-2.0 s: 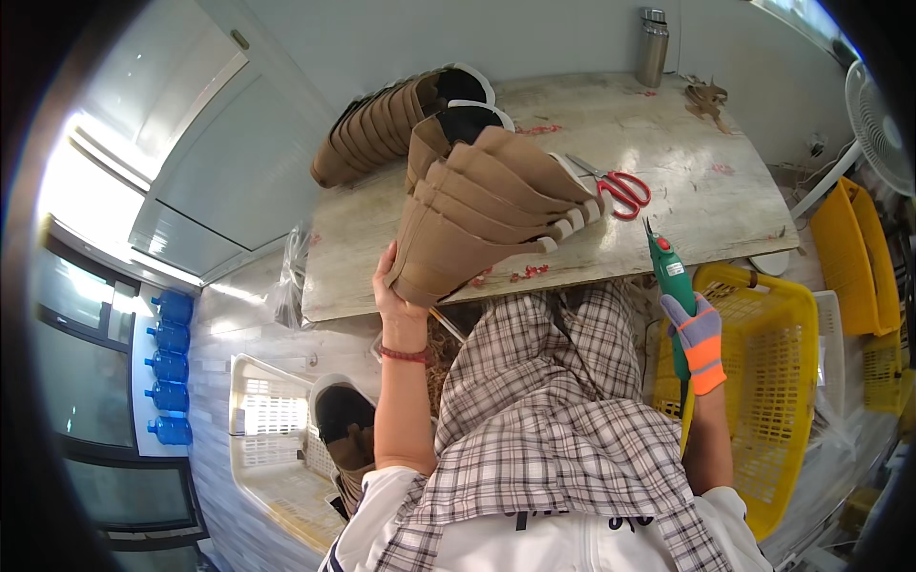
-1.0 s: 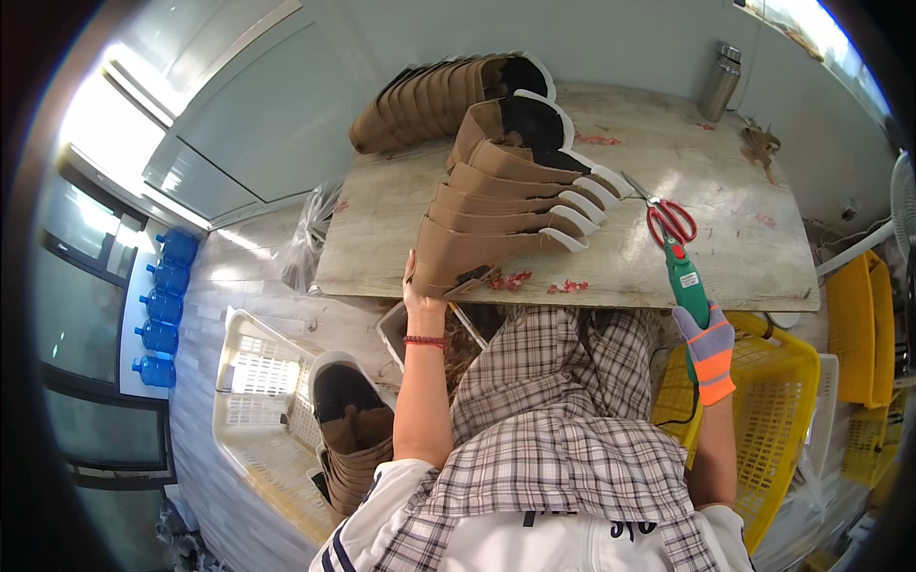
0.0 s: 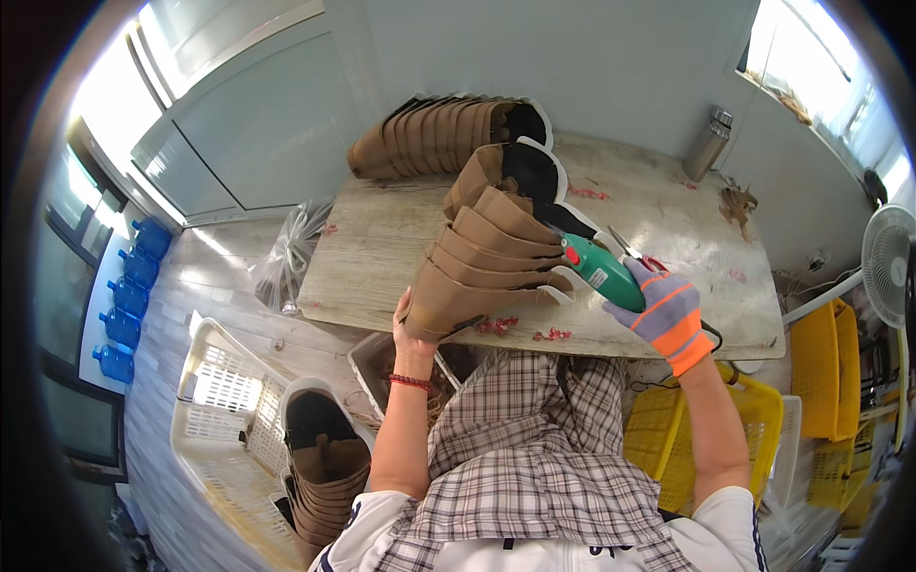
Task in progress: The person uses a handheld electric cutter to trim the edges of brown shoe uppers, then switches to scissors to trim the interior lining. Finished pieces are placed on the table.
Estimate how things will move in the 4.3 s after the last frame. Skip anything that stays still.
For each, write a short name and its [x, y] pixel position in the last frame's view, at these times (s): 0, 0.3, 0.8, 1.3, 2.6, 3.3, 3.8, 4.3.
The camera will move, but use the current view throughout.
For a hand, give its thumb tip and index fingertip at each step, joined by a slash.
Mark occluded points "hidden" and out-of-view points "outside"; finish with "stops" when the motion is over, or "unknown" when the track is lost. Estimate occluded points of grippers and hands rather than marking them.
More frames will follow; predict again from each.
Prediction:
green electric cutter: [603, 273] [615, 270] [599, 271] [579, 263] [664, 325] [607, 321] [599, 331] [589, 326]
fanned stack of brown shoe uppers: [478, 269] [482, 268] [481, 266] [483, 269] [517, 284] [480, 283] [482, 292] [493, 295]
left hand: [406, 291]/[422, 276] [408, 290]/[423, 275] [408, 290]/[425, 274] [415, 291]/[433, 275] [420, 308]/[446, 298] [390, 266]/[407, 260] [400, 278]/[418, 272] [408, 281]/[430, 272]
right hand: [611, 305]/[628, 262] [619, 303]/[637, 260] [608, 303]/[626, 261] [584, 299]/[602, 255] [653, 351]/[675, 325] [605, 357]/[628, 317] [597, 366]/[622, 321] [585, 361]/[608, 318]

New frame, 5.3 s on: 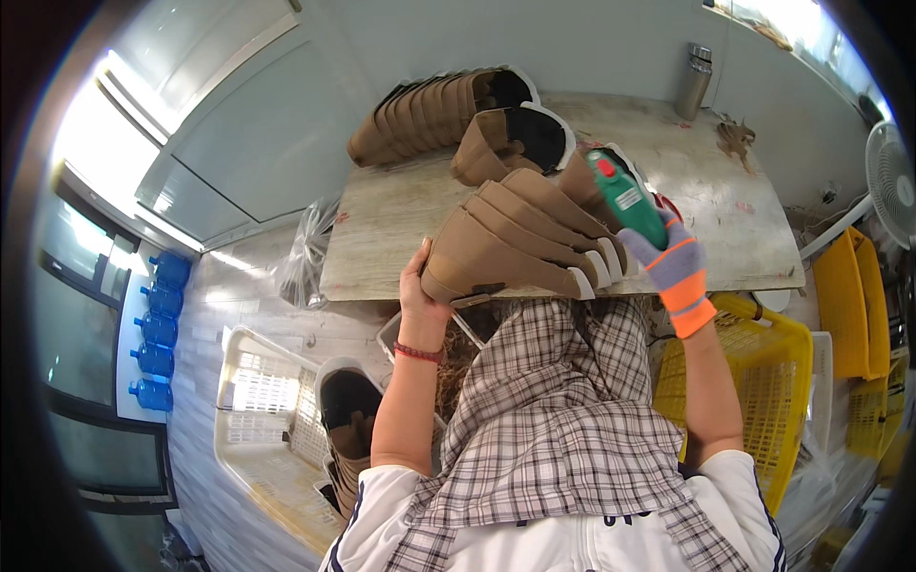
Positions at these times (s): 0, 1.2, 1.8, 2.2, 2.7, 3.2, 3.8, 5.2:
green electric cutter: [627, 199] [710, 202] stops
fanned stack of brown shoe uppers: [515, 240] [615, 145] stops
brown shoe upper with white trim: hidden hidden [669, 448] [657, 458] [647, 473] [660, 489] [734, 395] [603, 312]
brown shoe upper with white trim: hidden hidden [677, 466] [677, 466] [677, 466] [677, 466] [677, 466] [751, 403]
left hand: [422, 243]/[441, 235] [504, 191]/[528, 194] [531, 229]/[535, 225] [529, 227]/[532, 222] [525, 221]/[529, 216] [527, 220]/[530, 217] [693, 433]/[709, 407] [543, 285]/[568, 276]
right hand: [623, 233]/[647, 217] [749, 282]/[757, 276] [644, 485]/[679, 459] [651, 484]/[657, 465] [640, 503]/[642, 502] [672, 492]/[672, 493] [737, 426]/[741, 411] [768, 430]/[771, 422]

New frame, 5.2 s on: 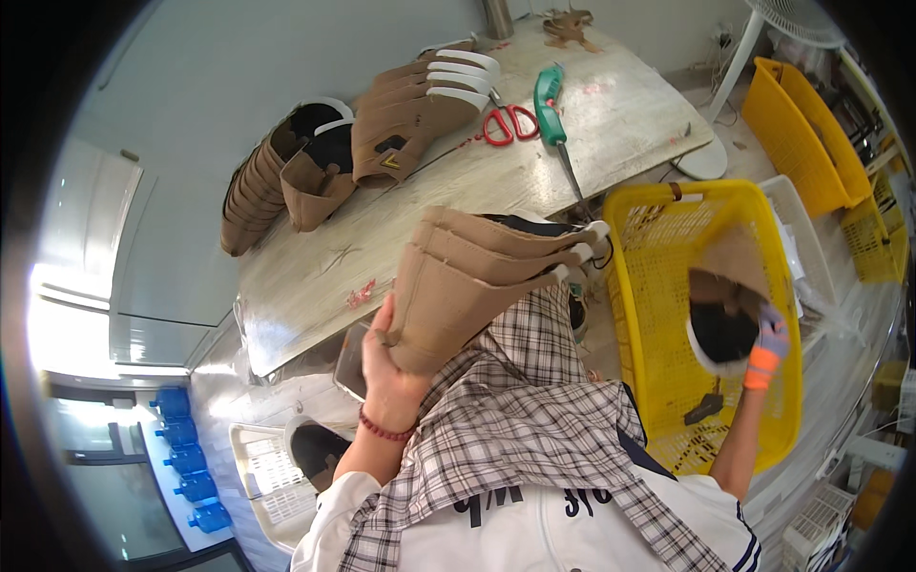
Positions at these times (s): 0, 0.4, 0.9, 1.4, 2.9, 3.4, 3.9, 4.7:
green electric cutter: [548, 107] [548, 107] [548, 107] [548, 107] [470, 191] [303, 344] [298, 338] [307, 359]
brown shoe upper with white trim: [461, 296] [329, 292] [346, 318] [310, 356] [261, 362] [267, 384] [264, 375] [270, 382]
brown shoe upper with white trim: [727, 297] [490, 192] [415, 215] [427, 212] [387, 226] stops
left hand: [380, 305]/[402, 281] [274, 371]/[282, 340] [326, 366]/[327, 341] [323, 400]/[312, 379] [274, 389]/[264, 370] [288, 415]/[278, 390] [313, 405]/[298, 392] [298, 413]/[290, 394]
right hand: [763, 317]/[763, 307] [577, 100]/[567, 97] [500, 183]/[486, 178] [520, 201]/[511, 192] [510, 217]/[521, 204] [363, 364]/[345, 308] [354, 361]/[346, 303] [368, 380]/[355, 325]

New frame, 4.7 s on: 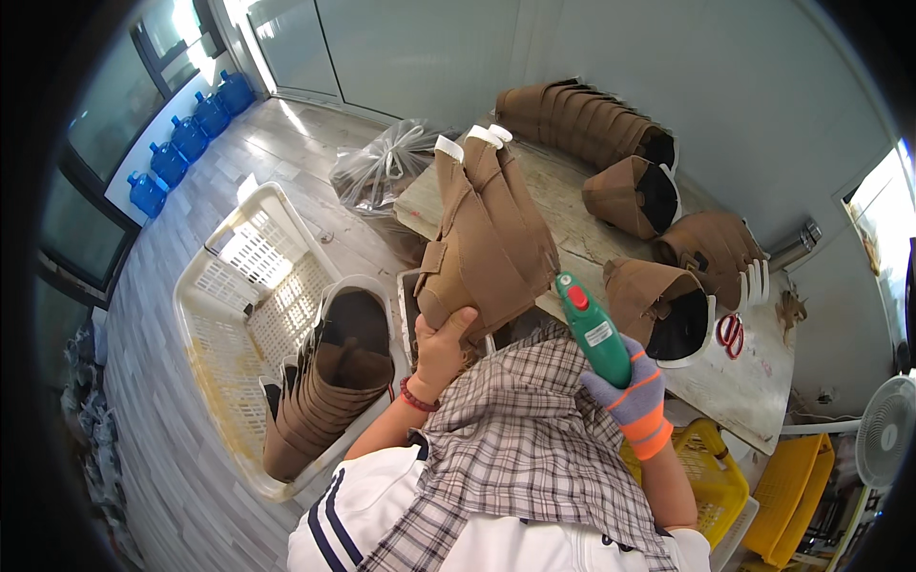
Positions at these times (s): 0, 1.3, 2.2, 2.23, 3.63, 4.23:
green electric cutter: [594, 330] [633, 314] [639, 288] [640, 285] [607, 302] [636, 280]
brown shoe upper with white trim: [472, 257] [509, 209] [536, 225] [537, 223] [509, 199] [550, 201]
left hand: [470, 313]/[467, 284] [517, 248]/[516, 225] [543, 317]/[540, 295] [541, 315]/[538, 294] [501, 244]/[488, 202] [552, 299]/[547, 277]
right hand: [579, 378]/[607, 336] [613, 354]/[640, 328] [619, 329]/[640, 307] [621, 326]/[642, 304] [590, 349]/[622, 308] [616, 333]/[641, 301]

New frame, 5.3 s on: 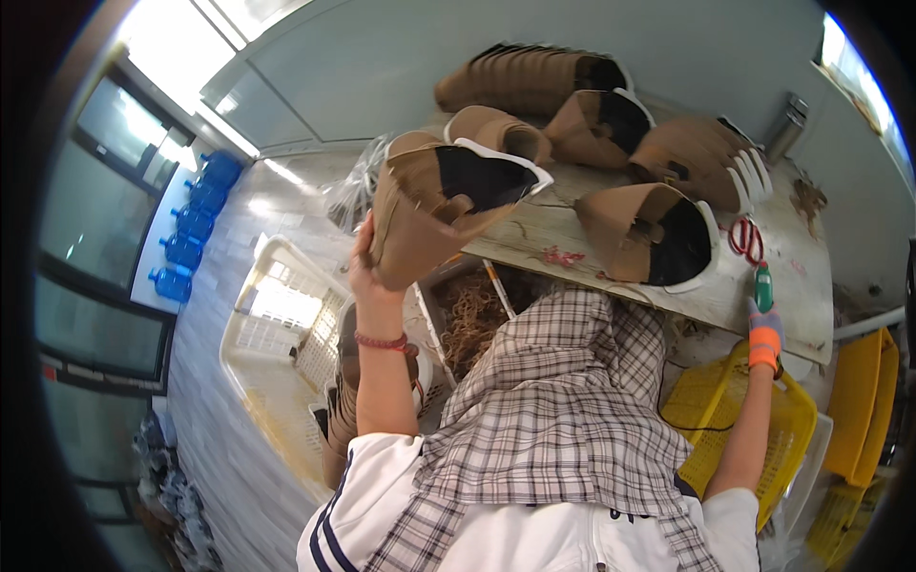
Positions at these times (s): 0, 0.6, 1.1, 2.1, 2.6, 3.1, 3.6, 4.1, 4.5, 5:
green electric cutter: [763, 289] [787, 288] stops
red-handled scissors: [746, 235] [746, 235] [745, 254] [586, 331] [592, 324] [569, 319] [578, 320] [550, 356] [537, 351] [537, 349]
brown shoe upper with white trim: [444, 204] [538, 354] [539, 339] [539, 340] [543, 338] [544, 341] [537, 339] [521, 353] stops
left hand: [356, 232]/[371, 207] [465, 309]/[489, 328] [470, 287]/[497, 307] [512, 313]/[516, 304] [502, 307]/[512, 299] [503, 309]/[509, 301] [490, 316]/[494, 314] [472, 358]/[479, 357] stops
right hand: [748, 296]/[763, 304] [747, 250]/[761, 236] [743, 265]/[752, 269] [608, 350]/[616, 324] [615, 343]/[621, 324] [597, 329]/[599, 310] [592, 343]/[599, 323] [573, 374]/[575, 351] [555, 368]/[561, 348] [559, 363]/[566, 348]

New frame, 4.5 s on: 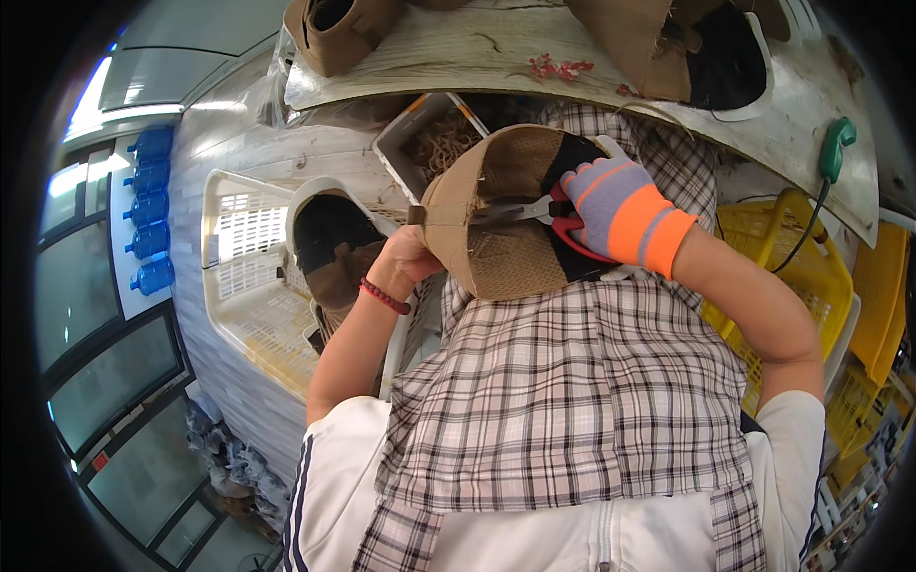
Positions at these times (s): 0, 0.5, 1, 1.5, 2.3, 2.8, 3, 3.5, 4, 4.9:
red-handled scissors: [547, 210] [546, 208] [552, 207] [556, 208] [574, 220] [572, 223] [572, 222] [574, 218] [556, 224] [580, 196]
left hand: [453, 224]/[462, 217] [452, 225]/[462, 216] [455, 223]/[464, 214] [455, 224]/[465, 214] [456, 224]/[467, 217] [457, 223]/[469, 217] [458, 224]/[470, 218] [459, 232]/[470, 215] [459, 236]/[468, 215] [470, 189]/[475, 172]
right hand: [573, 225]/[577, 196] [578, 219]/[584, 195] [579, 224]/[584, 192] [590, 227]/[591, 194] [600, 233]/[604, 201] [605, 237]/[605, 209] [603, 234]/[600, 205] [580, 273]/[618, 219] [561, 278]/[604, 222] [577, 211]/[616, 236]

